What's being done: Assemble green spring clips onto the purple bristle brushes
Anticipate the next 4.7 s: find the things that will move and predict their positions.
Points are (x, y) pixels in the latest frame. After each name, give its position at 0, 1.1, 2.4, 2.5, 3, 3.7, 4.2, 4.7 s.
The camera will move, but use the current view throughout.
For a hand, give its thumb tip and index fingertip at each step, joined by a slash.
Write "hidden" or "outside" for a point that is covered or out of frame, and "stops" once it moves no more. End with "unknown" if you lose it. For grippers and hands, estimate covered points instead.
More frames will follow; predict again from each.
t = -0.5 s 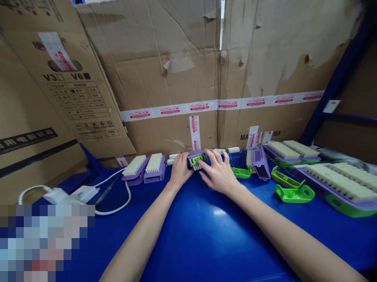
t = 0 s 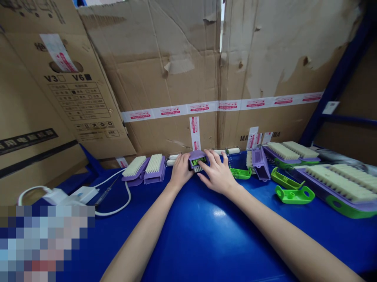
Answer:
purple bristle brush with green end: (197, 161) (192, 158) (204, 161) (204, 161) (204, 161) (199, 165) stops
small white sponge block: (171, 163) (171, 163) (180, 159) (180, 159) (174, 163) (195, 137) (197, 142) (193, 145)
clear plastic cover: hidden hidden (181, 162) (181, 162) (178, 162) (181, 175) stops
left hand: (192, 166)/(192, 156) (194, 165)/(186, 154) (184, 155)/(182, 157) (181, 150)/(181, 155) (174, 152)/(177, 157) (199, 137)/(198, 131) (201, 143)/(204, 137) (198, 147)/(201, 141)
right hand: (200, 173)/(199, 162) (217, 161)/(216, 155) (203, 170)/(208, 153) (203, 170)/(208, 153) (203, 171)/(208, 154) (200, 167)/(208, 148) (194, 172)/(201, 153) (197, 172)/(201, 158)

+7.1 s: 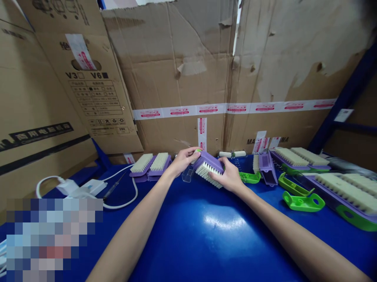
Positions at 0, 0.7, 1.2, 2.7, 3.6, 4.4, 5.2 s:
purple bristle brush with green end: (209, 168) (207, 159) (209, 160) (209, 159) (207, 162) (200, 164) (205, 162)
small white sponge block: (195, 154) (201, 148) (204, 151) (206, 157) (207, 146) hidden (207, 174)
clear plastic cover: (187, 175) hidden hidden (192, 153) (203, 145) hidden hidden
left hand: (203, 153)/(204, 150) (207, 149)/(206, 142) (206, 154)/(209, 149) (190, 148)/(183, 147) (210, 147)/(210, 143) (190, 158)/(190, 157) (202, 177)/(198, 163)
right hand: (210, 172)/(215, 163) (200, 166)/(213, 145) (205, 160)/(212, 149) (211, 164)/(214, 150) (199, 160)/(215, 139) (203, 171)/(211, 149) (213, 162)/(218, 152)

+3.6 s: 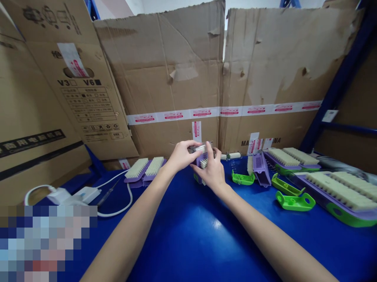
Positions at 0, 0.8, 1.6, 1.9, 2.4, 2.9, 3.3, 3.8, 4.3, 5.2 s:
purple bristle brush with green end: (201, 165) (195, 168) (200, 166) (199, 165) (199, 167) (203, 155) (196, 154) (200, 153) (197, 153) (146, 173)
purple bristle brush: (136, 172) (136, 172) (136, 172) (136, 172) (136, 169) (166, 169) (184, 174) (184, 174) (196, 179) (196, 174)
purple bristle brush: (153, 169) (153, 169) (153, 169) (153, 169) (158, 168) (183, 169) (199, 180) stops
small white sponge block: (201, 150) hidden (202, 177) hidden hidden hidden hidden hidden hidden (143, 186)
flat green slotted plate: hidden hidden hidden hidden hidden (147, 175) (147, 175) (161, 168) hidden hidden
left hand: (203, 151)/(203, 146) (185, 162)/(185, 160) (197, 181)/(193, 167) (202, 190)/(206, 182) (161, 162)/(149, 161) (188, 168)/(177, 164) (172, 152)/(174, 154) (161, 171)/(163, 168) (183, 156)/(189, 159) (153, 164)/(146, 168)
right hand: (194, 163)/(209, 142) (198, 174)/(205, 152) (208, 165)/(212, 155) (201, 170)/(206, 161) (204, 170)/(205, 160) (209, 158)/(213, 150) (202, 163)/(207, 149) (205, 161)/(210, 148) (203, 162)/(208, 148) (193, 174)/(190, 158)

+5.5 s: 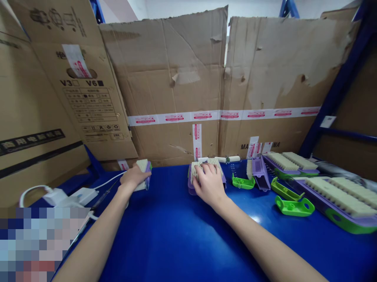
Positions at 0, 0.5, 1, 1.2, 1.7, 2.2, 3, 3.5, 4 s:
purple bristle brush: (194, 177) (194, 177) (194, 177) (199, 176) (180, 173) (161, 170) (195, 186) (194, 188) (197, 184)
left hand: (152, 171)/(139, 167) (150, 171)/(140, 165) (162, 167)/(151, 158) (201, 177)/(194, 163) (183, 174)/(178, 164) (165, 169)/(160, 166) (196, 183)/(193, 172) (177, 175)/(172, 172) (200, 197)/(194, 173)
right hand: (194, 176)/(195, 168) (207, 169)/(211, 168) (210, 170)/(214, 167) stops

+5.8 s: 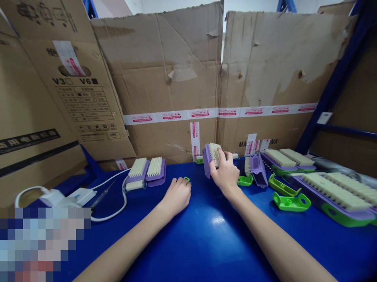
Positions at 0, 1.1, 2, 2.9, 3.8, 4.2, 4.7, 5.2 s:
purple bristle brush: (212, 159) (166, 165) (143, 210) (129, 206) (125, 211) stops
purple bristle brush: (256, 168) (256, 168) (256, 168) (256, 149) (202, 171) (204, 171) (199, 172) (190, 174)
flat green slotted plate: (187, 180) (187, 173) (187, 173) (187, 173) (187, 173) (187, 174) (187, 175) (188, 167)
left hand: (191, 188)/(191, 187) (168, 158)/(168, 159) (147, 212)/(150, 191) (135, 204)/(134, 188) (177, 190)/(176, 175) (191, 171)/(187, 168) (189, 173)/(189, 167) (193, 154)/(200, 153)
right hand: (214, 160)/(219, 149) (191, 177)/(191, 159) (199, 169)/(198, 156) (250, 155)/(251, 148) (208, 165)/(210, 161) (208, 167)/(210, 162) (204, 165)/(205, 159) (219, 164)/(223, 160)

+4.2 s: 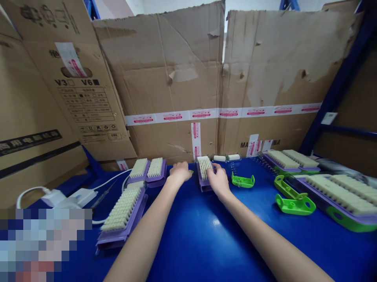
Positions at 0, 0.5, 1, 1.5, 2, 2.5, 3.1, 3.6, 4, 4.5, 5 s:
purple bristle brush: (205, 172) (200, 174) (190, 176) stops
flat green slotted plate: (188, 175) (188, 176) (189, 168) (190, 161) (191, 153) (209, 173) (218, 188) stops
flat green slotted plate: (202, 162) (202, 162) (202, 162) (202, 162) (202, 162) (206, 163) (209, 163) (211, 174) stops
small white sponge block: (203, 158) (203, 158) (203, 158) (203, 158) (203, 158) (203, 158) (207, 160) (202, 156) (190, 157) (173, 159) (156, 160)
left hand: (192, 172)/(187, 169) (190, 174)/(190, 169) (194, 155)/(201, 154) (192, 165)/(196, 162) (193, 160)/(196, 158) (209, 169)/(211, 166) (204, 164)/(205, 163) (202, 157)/(200, 155) (159, 158)/(155, 152) (165, 158)/(157, 150) (185, 149)/(178, 143)
right hand: (209, 168)/(211, 163) (205, 166)/(206, 160) (220, 165)/(225, 162) (221, 164)/(225, 158) (217, 166)/(218, 164) (224, 160)/(229, 159) (222, 160)/(229, 155) (223, 160)/(229, 155) (222, 161)/(229, 155) (228, 156)/(230, 155) (231, 160)/(230, 156)

